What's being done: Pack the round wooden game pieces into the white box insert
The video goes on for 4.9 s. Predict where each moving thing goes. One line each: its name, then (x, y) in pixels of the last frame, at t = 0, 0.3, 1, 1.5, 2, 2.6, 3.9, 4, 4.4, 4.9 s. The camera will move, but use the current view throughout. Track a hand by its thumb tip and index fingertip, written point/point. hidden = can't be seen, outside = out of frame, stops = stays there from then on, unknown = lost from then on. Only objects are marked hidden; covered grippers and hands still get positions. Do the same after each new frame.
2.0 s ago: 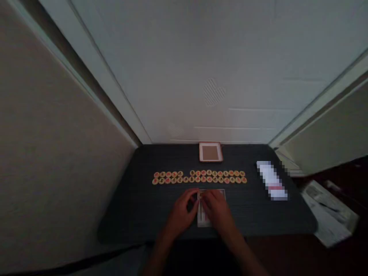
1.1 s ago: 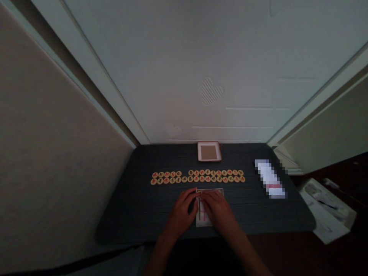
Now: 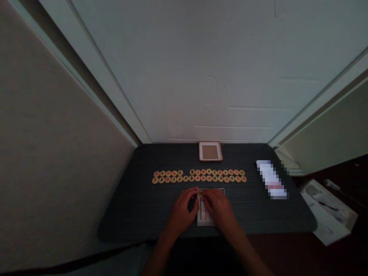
left hand: (196, 201)/(200, 194) (197, 200)/(200, 194) (202, 196)/(203, 187) (201, 197)/(203, 188) (202, 197)/(203, 188) (203, 199)/(206, 192) (205, 198)/(207, 193) (205, 198)/(207, 193) (200, 194)/(200, 186) (181, 187)/(183, 180)
right hand: (205, 198)/(201, 197) (210, 199)/(207, 198) (227, 196)/(225, 191) stops

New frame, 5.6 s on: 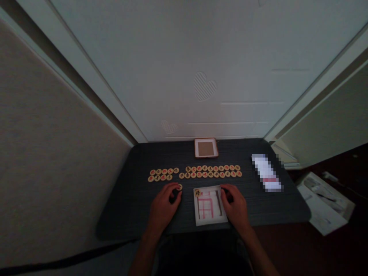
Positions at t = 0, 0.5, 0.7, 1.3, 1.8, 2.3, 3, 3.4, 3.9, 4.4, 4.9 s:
round wooden game piece: (179, 187) (180, 188) (186, 189) (207, 197) (206, 199) (205, 200) (203, 204) (203, 198) (206, 197) (202, 197) (199, 200)
left hand: (179, 193)/(180, 187) (182, 192)/(181, 185) (187, 192)/(186, 186) (206, 201)/(204, 198) (204, 197)/(206, 197) (203, 200)/(205, 198) (203, 202)/(204, 201) (199, 199)/(201, 196) (194, 205)/(198, 197) (193, 205)/(198, 194) (193, 204)/(197, 194)
right hand: (223, 192)/(220, 188) (223, 192)/(220, 188) (223, 191)/(221, 186) (215, 202)/(210, 198) (208, 205)/(206, 198) (205, 206)/(202, 197) (204, 208)/(202, 202) (208, 201)/(205, 198) (209, 196)/(206, 194) (204, 197)/(200, 195) (200, 200)/(197, 199)

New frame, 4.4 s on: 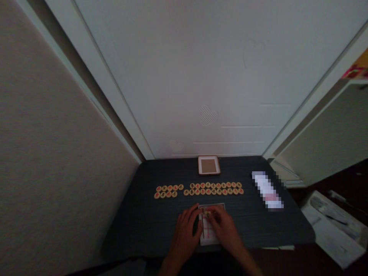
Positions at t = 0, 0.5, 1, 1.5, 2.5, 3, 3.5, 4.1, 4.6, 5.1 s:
right hand: (209, 214)/(205, 211) (205, 217)/(202, 216) (205, 219)/(202, 218) (206, 219)/(204, 220) (206, 224)/(204, 222) (206, 223)/(203, 219) (206, 223)/(203, 218) (207, 223)/(205, 222) stops

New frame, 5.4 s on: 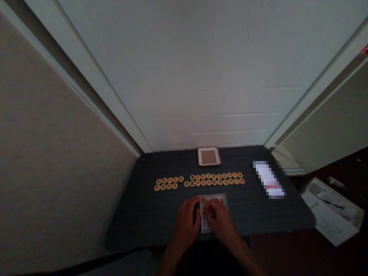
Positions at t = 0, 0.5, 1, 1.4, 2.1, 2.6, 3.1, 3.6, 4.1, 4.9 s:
round wooden game piece: (193, 177) (193, 177) (193, 177) (193, 177) (193, 176) (192, 174) (191, 173) (191, 172) (190, 170) (202, 177)
left hand: (197, 211)/(201, 200) (198, 211)/(202, 201) (194, 202)/(194, 193) (189, 185)/(190, 182) (192, 174)/(192, 173) (192, 173)/(191, 171) (191, 172)/(191, 171) (192, 172)/(191, 171) (192, 171)/(190, 169) (204, 178)/(203, 176)
right hand: (207, 211)/(205, 212) (208, 211)/(205, 212) (219, 203)/(218, 204) (234, 195)/(234, 199) stops

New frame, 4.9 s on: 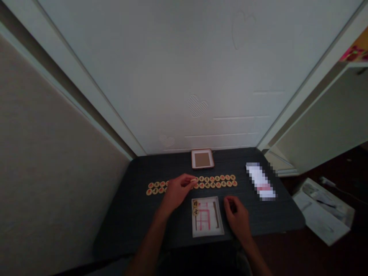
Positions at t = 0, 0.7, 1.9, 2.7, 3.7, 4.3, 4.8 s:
round wooden game piece: (194, 181) (204, 206) (206, 209) (207, 212) stops
left hand: (195, 182)/(195, 180) (205, 208)/(206, 205) (205, 213)/(208, 206) (207, 217)/(209, 212) (207, 217)/(209, 210) stops
right hand: (226, 201)/(225, 201) (220, 208)/(219, 218) (209, 217)/(205, 205) (208, 216)/(207, 210) (210, 212)/(211, 211) stops

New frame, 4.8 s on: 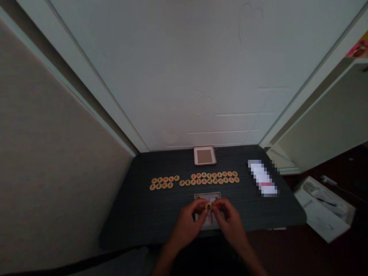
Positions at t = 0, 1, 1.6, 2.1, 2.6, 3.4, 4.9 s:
round wooden game piece: (209, 206) (207, 207) (199, 200) (201, 202) (198, 201) (205, 210) (200, 215)
left hand: (208, 211)/(210, 204) (207, 206)/(207, 206) (199, 201)/(198, 199) (202, 204)/(201, 201) (200, 203)/(198, 200) (206, 213)/(205, 209) (196, 211)/(196, 215)
right hand: (213, 208)/(212, 207) (217, 206)/(213, 213) (215, 209)/(218, 219) (215, 209)/(219, 217) (215, 208)/(218, 217) (207, 213)/(204, 209) (203, 214)/(202, 216)

